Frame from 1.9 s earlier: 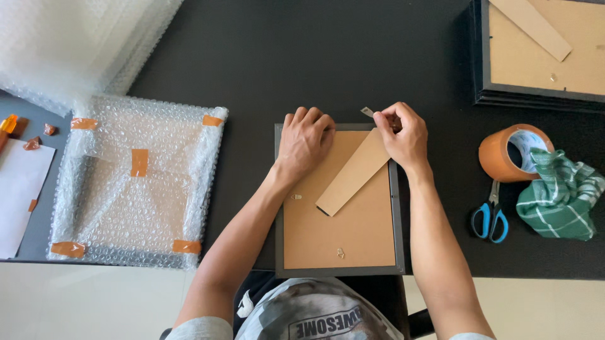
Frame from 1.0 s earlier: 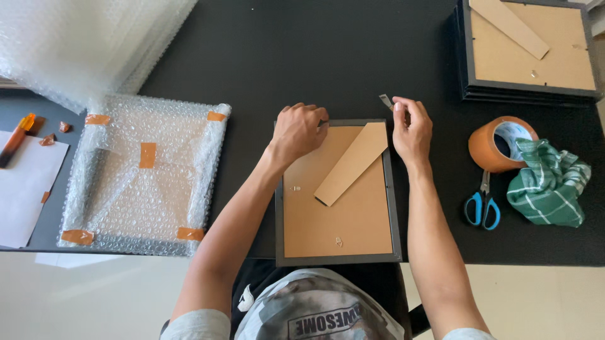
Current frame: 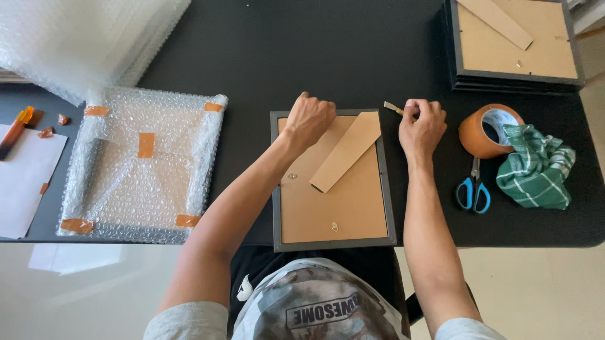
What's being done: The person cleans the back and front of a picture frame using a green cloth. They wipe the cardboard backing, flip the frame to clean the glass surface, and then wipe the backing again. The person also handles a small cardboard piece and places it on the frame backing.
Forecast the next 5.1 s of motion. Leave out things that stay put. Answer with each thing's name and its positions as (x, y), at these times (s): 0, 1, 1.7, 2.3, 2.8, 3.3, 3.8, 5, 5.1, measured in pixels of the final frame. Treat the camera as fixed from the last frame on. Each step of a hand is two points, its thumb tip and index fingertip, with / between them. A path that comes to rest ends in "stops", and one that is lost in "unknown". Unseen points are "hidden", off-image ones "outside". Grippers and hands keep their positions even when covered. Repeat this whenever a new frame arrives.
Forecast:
brown cardboard frame backing with stand: (332, 178) (330, 179) (330, 163) (412, 128) (351, 73) (341, 104) (335, 104) (341, 104) (341, 102)
green plaid cloth: (536, 170) (536, 170) (536, 170) (536, 170) (536, 170) (536, 170) outside outside outside
left hand: (320, 118)/(323, 119) (271, 148)/(270, 137) (279, 148)/(263, 117) (362, 107)/(333, 28) (283, 70)/(278, 86) (305, 110)/(301, 106) (285, 104)/(300, 103) (285, 95)/(301, 99) (284, 92)/(302, 97)
right hand: (411, 104)/(412, 107) (336, 178)/(320, 174) (348, 163)/(332, 147) (398, 151)/(379, 108) (396, 89)/(373, 85) (518, 136)/(561, 110) outside (388, 6)/outside (390, 4)/outside

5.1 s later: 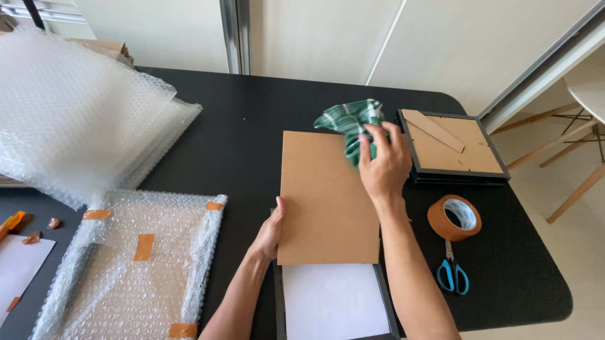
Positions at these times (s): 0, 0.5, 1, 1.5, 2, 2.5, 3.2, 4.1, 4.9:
brown cardboard frame backing with stand: (329, 198) (323, 198) (320, 194) (302, 180) (274, 163) (275, 165) (262, 159) (294, 142) (279, 174)
green plaid cloth: (355, 123) (323, 141) (352, 137) (287, 193) (351, 168) (293, 187) (360, 181) (350, 196) (350, 196)
left hand: (283, 195)/(295, 195) (275, 197)/(285, 195) (271, 193)/(283, 192) (255, 189)/(272, 187) (226, 180)/(254, 181) (227, 184)/(259, 188) (213, 178)/(244, 182) (248, 185)/(231, 168) (235, 185)/(244, 191)
right hand: (365, 134)/(365, 128) (323, 153)/(329, 141) (357, 147)/(362, 145) (293, 210)/(274, 197) (359, 177)/(352, 167) (300, 201)/(288, 192) (375, 185)/(375, 175) (347, 201)/(353, 192) (362, 194)/(371, 174)

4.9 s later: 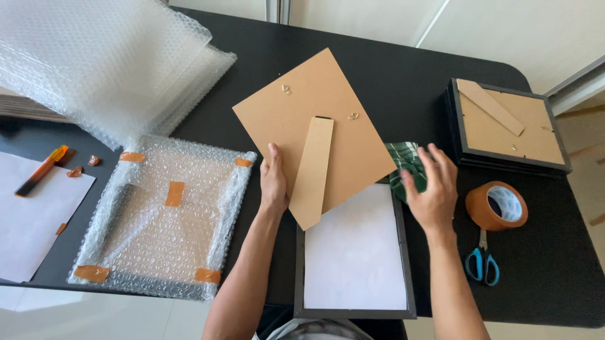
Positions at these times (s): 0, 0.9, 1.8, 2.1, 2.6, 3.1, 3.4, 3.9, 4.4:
brown cardboard frame backing with stand: (316, 137) (337, 158) (348, 169) (352, 169) (347, 170) (346, 168) (321, 147) (332, 141) (330, 140)
green plaid cloth: (406, 165) (423, 126) (382, 89) (349, 101) (352, 97) (381, 117) (364, 183) (379, 147) (325, 189)
left hand: (271, 143)/(277, 150) (286, 146)/(294, 140) (302, 153)/(310, 147) (300, 152)/(310, 146) (297, 153)/(308, 146) (295, 148)/(305, 142) (271, 144)/(280, 138) (280, 148)/(285, 138) (288, 150)/(289, 136)
right hand: (404, 168)/(420, 149) (436, 151)/(459, 128) (392, 102)/(389, 82) (365, 127)/(357, 103) (371, 114)/(364, 93) (393, 146)/(380, 128) (376, 204)/(362, 193) (383, 163)/(381, 140) (333, 213)/(316, 200)

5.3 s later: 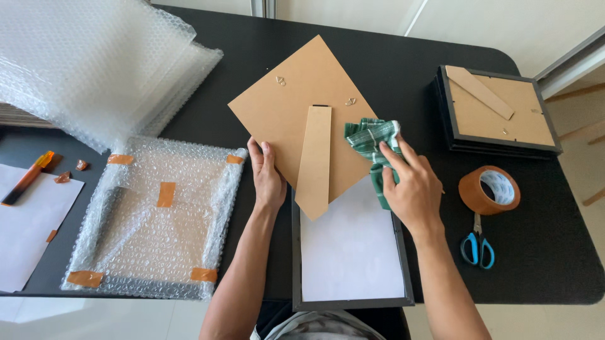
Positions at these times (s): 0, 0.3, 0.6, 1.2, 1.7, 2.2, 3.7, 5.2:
brown cardboard frame backing with stand: (311, 127) (310, 134) (316, 137) (335, 154) (344, 157) (347, 170) (325, 142) (319, 141)
green plaid cloth: (376, 146) (360, 172) (387, 186) (350, 105) (297, 122) (322, 81) (310, 203) (344, 197)
left hand: (261, 143)/(263, 130) (257, 143)/(261, 132) (260, 145)/(264, 131) (282, 147)/(287, 131) (290, 154)/(292, 137) (300, 154)/(304, 136) (270, 149)/(271, 134) (260, 150)/(264, 133)
right hand: (388, 170)/(381, 144) (372, 194)/(358, 176) (409, 193)/(392, 176) (360, 126)/(355, 103) (319, 142)/(302, 122) (338, 102)/(327, 81) (302, 228)/(315, 225) (350, 211)/(332, 205)

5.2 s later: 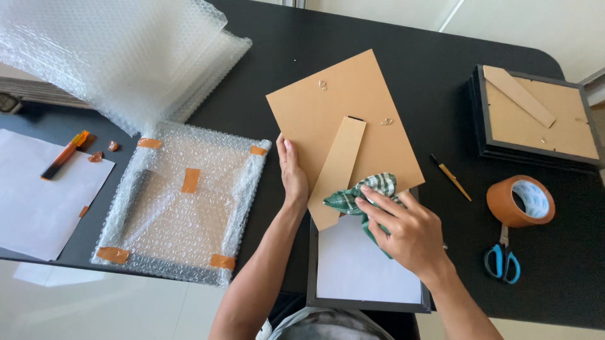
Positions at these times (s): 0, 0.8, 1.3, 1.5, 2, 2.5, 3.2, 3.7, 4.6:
brown cardboard frame backing with stand: (345, 138) (357, 149) (360, 158) (365, 159) (363, 162) (363, 162) (356, 154) stops
green plaid cloth: (369, 196) (392, 147) (420, 96) (425, 82) (383, 107) (430, 106) (455, 120) (475, 156) (475, 156)
left hand: (286, 143)/(290, 126) (300, 139)/(307, 123) (308, 140)/(316, 125) (309, 140)/(317, 126) (311, 141)/(320, 126) (311, 141)/(319, 125) (301, 141)/(310, 129) (301, 137)/(310, 125) (299, 137)/(307, 123)
right hand: (374, 211)/(355, 204) (398, 159)/(389, 147) (428, 100)/(424, 84) (435, 90)/(430, 72) (386, 111)/(377, 97) (440, 115)/(440, 97) (466, 125)/(468, 116) (425, 122)/(433, 108) (391, 153)/(397, 131)

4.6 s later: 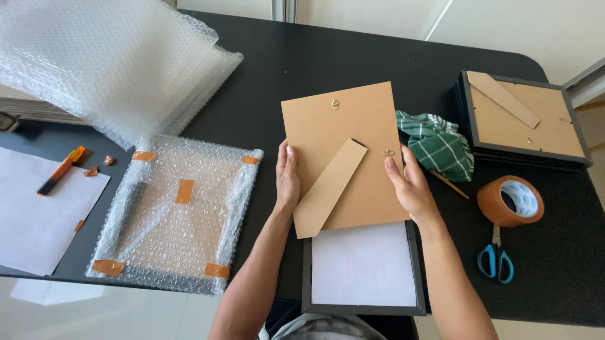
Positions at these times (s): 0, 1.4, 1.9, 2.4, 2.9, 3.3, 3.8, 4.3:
brown cardboard frame backing with stand: (345, 159) (395, 140) (393, 140) (395, 139) (394, 137) (369, 155) (418, 182) (566, 257)
left hand: (290, 145)/(298, 132) (329, 163)/(326, 166) (324, 159)/(319, 184) (327, 163)/(323, 173) (308, 152)/(318, 161) (304, 148)/(307, 171) (371, 176)/(367, 173) (509, 228)/(512, 226)
right hand: (380, 158)/(385, 137) (438, 150)/(426, 149) (438, 149)/(427, 144) (441, 147)/(429, 143) (440, 146)/(427, 144) (422, 157)/(410, 170) (464, 188)/(456, 182) outside

